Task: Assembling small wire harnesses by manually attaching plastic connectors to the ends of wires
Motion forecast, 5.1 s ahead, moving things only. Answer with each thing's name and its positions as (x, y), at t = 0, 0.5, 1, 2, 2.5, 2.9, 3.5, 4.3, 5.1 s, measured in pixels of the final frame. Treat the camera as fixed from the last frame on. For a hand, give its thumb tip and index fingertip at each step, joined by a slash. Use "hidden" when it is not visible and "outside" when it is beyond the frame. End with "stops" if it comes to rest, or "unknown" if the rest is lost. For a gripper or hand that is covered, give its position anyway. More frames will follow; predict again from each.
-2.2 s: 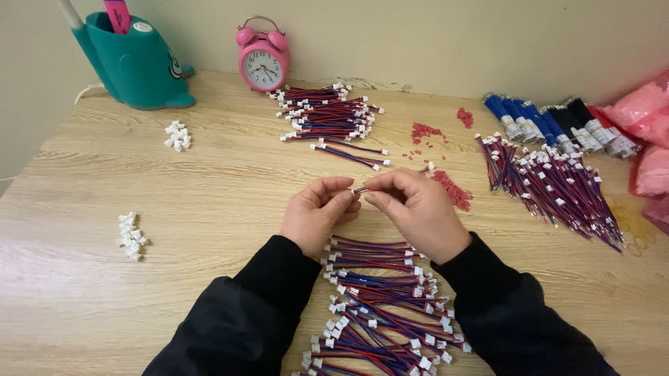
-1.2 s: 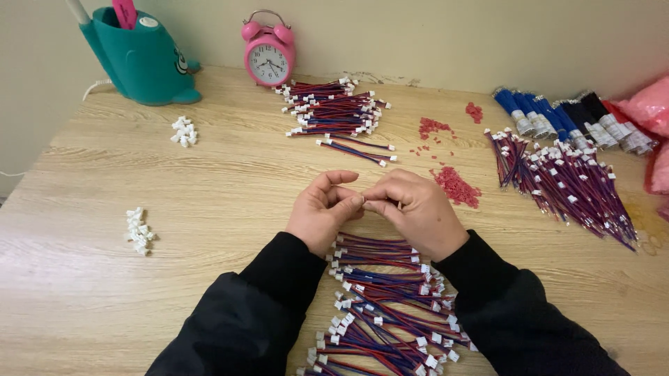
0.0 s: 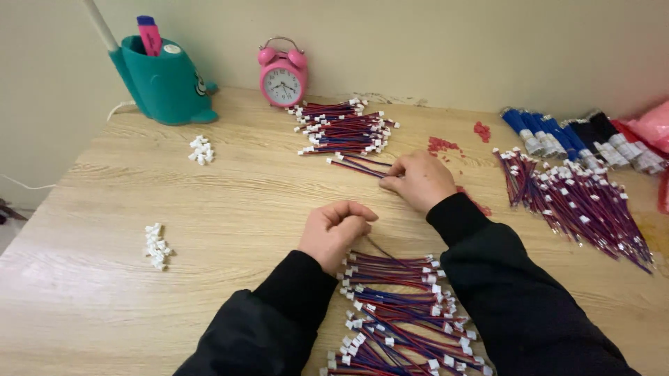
red and blue wire harness with white connectors: (380, 249) (386, 262) stops
red and blue wire harness with white connectors: (360, 170) (375, 180) (386, 205) (380, 181) (381, 179) (390, 204) (388, 204) (391, 205) (391, 211)
left hand: (366, 225)/(374, 218) (345, 194)/(331, 182) (348, 198)/(354, 192) (343, 201)/(349, 189) (350, 202)/(352, 191) (358, 204)/(359, 197) (362, 208)/(361, 195) (363, 208)/(357, 192) (362, 209)/(355, 191)
right hand: (379, 183)/(389, 176) (408, 190)/(412, 188) (447, 219)/(448, 211) (418, 207)/(418, 202) (394, 205)/(399, 206) (411, 225)/(408, 218) (379, 211)/(375, 199) (372, 209)/(368, 198) (375, 215)/(370, 206)

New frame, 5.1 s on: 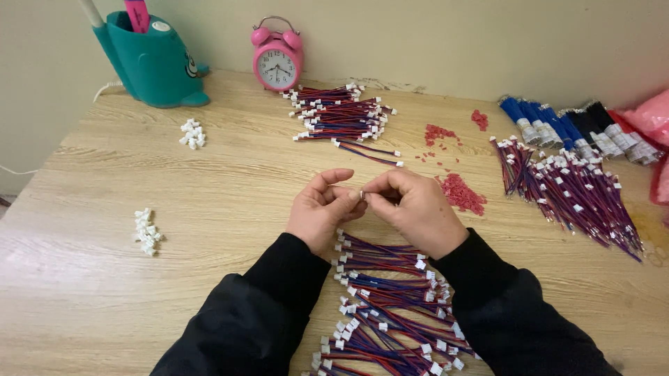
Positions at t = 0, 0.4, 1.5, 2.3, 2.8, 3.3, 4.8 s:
red and blue wire harness with white connectors: (387, 195) (375, 207) (384, 237) stops
red and blue wire harness with white connectors: (368, 157) (368, 157) (385, 204) (382, 193) (380, 183) (372, 177) (382, 189)
left hand: (357, 194)/(350, 175) (362, 202)/(358, 179) (346, 187)/(350, 185) (349, 186)/(351, 184) (340, 182)/(344, 179) (346, 186)/(349, 178) (350, 191)/(342, 179)
right hand: (370, 199)/(365, 190) (374, 194)/(367, 187) (437, 173)/(436, 174) (430, 188)/(426, 182) (408, 198)/(418, 204) (382, 186)/(379, 168) (357, 192)/(360, 187)

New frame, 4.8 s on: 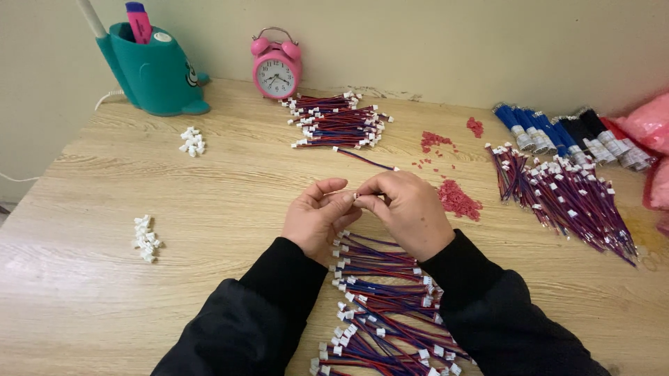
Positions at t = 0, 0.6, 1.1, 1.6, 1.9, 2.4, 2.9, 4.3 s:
red and blue wire harness with white connectors: (380, 195) (380, 197) (380, 199) (382, 201) (383, 203) (379, 207) (376, 234) (376, 234)
red and blue wire harness with white connectors: (365, 159) (365, 159) (365, 159) (365, 159) (365, 159) (365, 159) (364, 161) (377, 178)
right hand: (356, 198)/(359, 193) (358, 198)/(356, 195) (355, 199)/(352, 198) (364, 201)/(356, 195) (365, 203)/(359, 198) (369, 208)/(366, 195) (373, 169)/(381, 170) (432, 192)/(430, 188)

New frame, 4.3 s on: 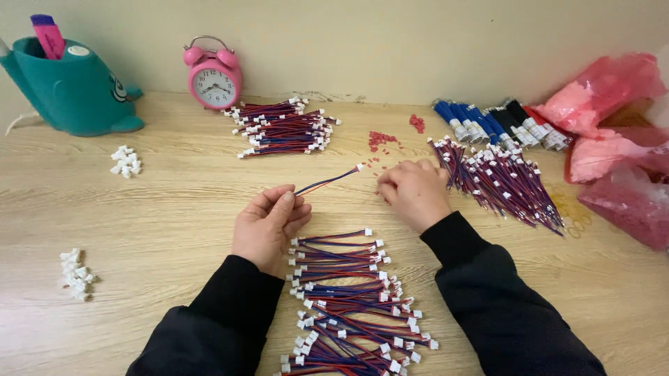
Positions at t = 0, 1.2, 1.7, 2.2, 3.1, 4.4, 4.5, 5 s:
red and blue wire harness with white connectors: (327, 181) (330, 182) (330, 182) (331, 180) (322, 191) (324, 195) (325, 195) (326, 202)
right hand: (382, 188)/(381, 185) (374, 192)/(377, 189) (369, 185)/(373, 186) (380, 171)/(373, 164) (328, 191)/(329, 170) (295, 203)/(295, 198) (295, 206)/(296, 200) (299, 207)/(301, 208)

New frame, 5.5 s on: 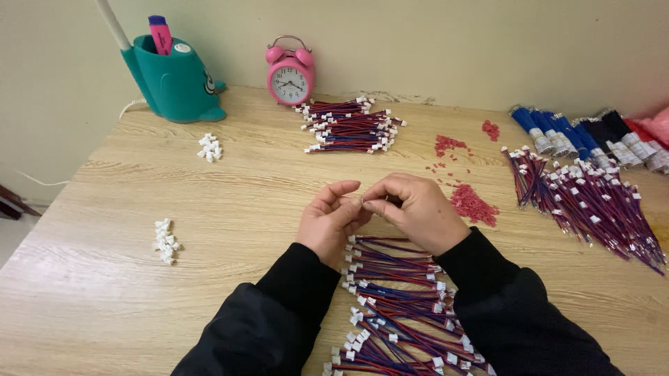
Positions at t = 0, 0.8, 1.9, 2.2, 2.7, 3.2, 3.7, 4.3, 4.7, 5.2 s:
red and blue wire harness with white connectors: (389, 203) (386, 214) (391, 243) stops
red and blue wire harness with white connectors: hidden hidden (373, 171) (372, 182) (392, 193) (400, 205) (391, 195) (384, 194) stops
left hand: (359, 201)/(354, 187) (361, 206)/(359, 188) (335, 188)/(324, 174) (334, 185)/(338, 179) (355, 197)/(357, 190) (365, 201)/(367, 196) (358, 197)/(359, 189) stops
right hand: (367, 204)/(362, 202) (370, 211)/(365, 206) (403, 166)/(402, 168) (399, 176)/(398, 174) (411, 143)/(413, 132) (435, 176)/(442, 175) (419, 173)/(424, 167) (386, 187)/(380, 179) stops

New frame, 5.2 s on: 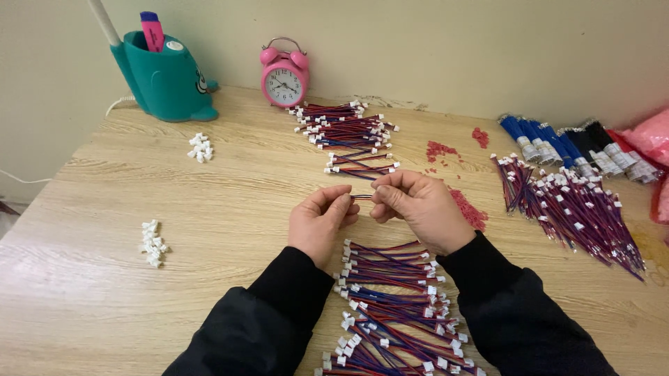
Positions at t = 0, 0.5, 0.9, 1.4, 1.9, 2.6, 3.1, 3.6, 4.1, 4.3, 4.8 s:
red and blue wire harness with white connectors: (376, 197) (375, 196) (378, 196) (384, 200) (384, 207) (383, 213) (382, 247) stops
red and blue wire harness with white connectors: (361, 176) (361, 176) (361, 176) (361, 176) (361, 176) (361, 176) (359, 175) (371, 193) (369, 198) (375, 188) (378, 204)
red and blue wire harness with white connectors: hidden hidden hidden hidden hidden hidden (358, 170) (368, 190) (365, 199) (372, 191) (381, 217)
left hand: (346, 198)/(350, 188) (346, 197)/(348, 188) (350, 199)/(348, 187) (355, 202)/(349, 186) (353, 204)/(347, 185) (360, 208)/(355, 188) (341, 197)/(342, 188) (341, 193)/(337, 180) (337, 194)/(337, 189) stops
right hand: (378, 187)/(374, 185) (370, 199)/(369, 188) (368, 200)/(365, 191) (359, 204)/(359, 198) (356, 207)/(358, 205) (368, 212)/(363, 208) (380, 182)/(385, 177) (393, 198)/(403, 197) (413, 181)/(415, 176) (448, 183)/(449, 178) (429, 177)/(429, 174)

